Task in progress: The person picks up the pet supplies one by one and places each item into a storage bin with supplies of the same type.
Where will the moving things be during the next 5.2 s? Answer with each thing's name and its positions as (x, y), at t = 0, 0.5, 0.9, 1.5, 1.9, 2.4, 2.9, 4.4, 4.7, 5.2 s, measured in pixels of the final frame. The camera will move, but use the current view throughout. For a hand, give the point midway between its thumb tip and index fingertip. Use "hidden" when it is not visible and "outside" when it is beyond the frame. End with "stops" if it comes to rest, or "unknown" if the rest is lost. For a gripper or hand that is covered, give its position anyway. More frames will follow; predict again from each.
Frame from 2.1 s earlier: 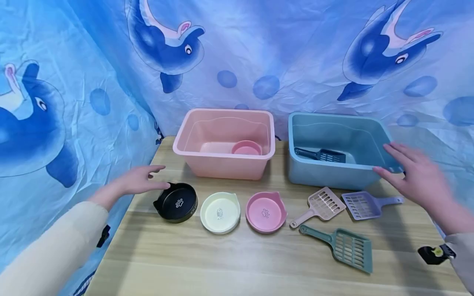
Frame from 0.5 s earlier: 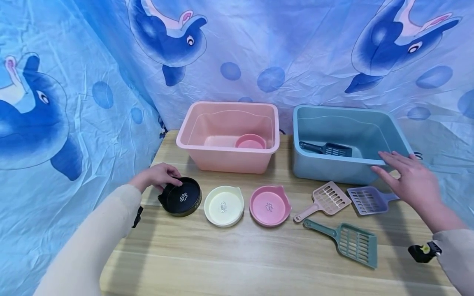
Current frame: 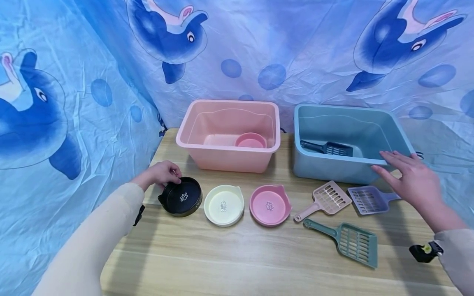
black pet bowl: (181, 197) (184, 195) (175, 188) (157, 146) (190, 119) (215, 122) (220, 132) (213, 140) stops
left hand: (173, 182) (170, 184) (162, 177) (142, 129) (176, 102) (203, 109) (209, 119) (206, 118) (196, 110) (165, 126)
right hand: (377, 161) (377, 162) (377, 161) (378, 161) (377, 163) (374, 162) (373, 162) (371, 174) stops

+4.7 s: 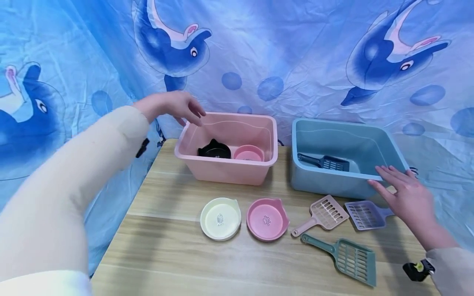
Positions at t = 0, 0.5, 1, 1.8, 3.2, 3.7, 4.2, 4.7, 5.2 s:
cream pet bowl: (221, 219) (221, 219) (221, 219) (221, 219) (221, 216) (221, 216) (217, 217) (210, 210) (197, 186)
left hand: (199, 120) (170, 136) (174, 180) (201, 204) (205, 209) (205, 209) (201, 209) (194, 199) (182, 170)

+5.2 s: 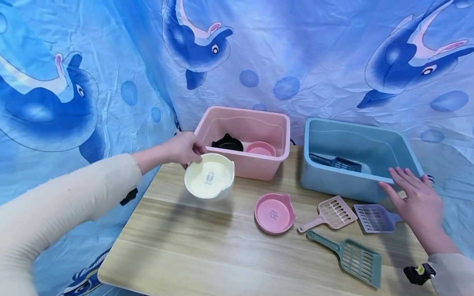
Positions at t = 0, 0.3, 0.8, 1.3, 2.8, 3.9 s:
cream pet bowl: (210, 177) (212, 153) (221, 122) (226, 129) (228, 140) (229, 140)
left hand: (198, 160) (201, 134) (212, 105) (216, 113) (218, 129) (215, 113)

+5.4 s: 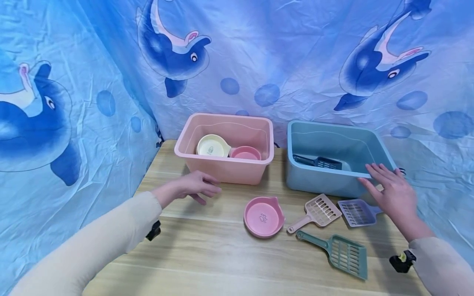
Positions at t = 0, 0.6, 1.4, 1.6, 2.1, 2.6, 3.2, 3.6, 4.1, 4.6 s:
pink pet bowl: (264, 217) (264, 217) (263, 217) (263, 217) (263, 220) (258, 220) (244, 203) (234, 159) (238, 134) (242, 142)
left hand: (215, 188) (240, 192) (253, 205) (252, 206) (251, 208) (247, 206) (233, 183) (224, 139) (227, 116) (231, 129)

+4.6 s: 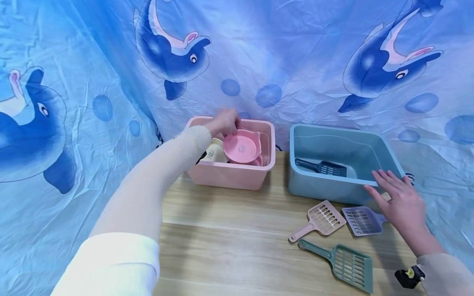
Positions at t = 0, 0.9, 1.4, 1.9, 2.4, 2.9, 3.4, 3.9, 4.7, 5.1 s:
left hand: (231, 132) (237, 139) (234, 129) (218, 114) (199, 138) (199, 160) stops
right hand: (367, 181) (367, 181) (367, 179) (366, 180) (368, 180) (367, 181) (367, 182) (358, 190) (328, 216) (324, 219)

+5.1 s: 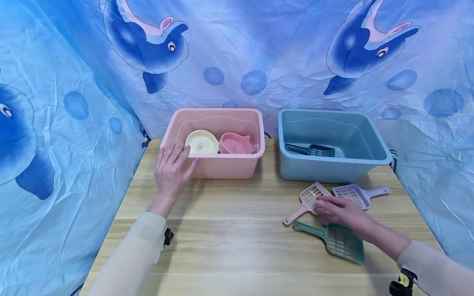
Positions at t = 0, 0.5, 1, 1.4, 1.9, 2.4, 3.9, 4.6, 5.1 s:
pink litter scoop: (310, 201) (310, 201) (310, 201) (310, 201) (308, 199) (305, 199) (313, 114) (303, 137) (303, 152)
right hand: (317, 203) (311, 211) (301, 206) (291, 212) (283, 215) (282, 213) (312, 83) (298, 118) (304, 121)

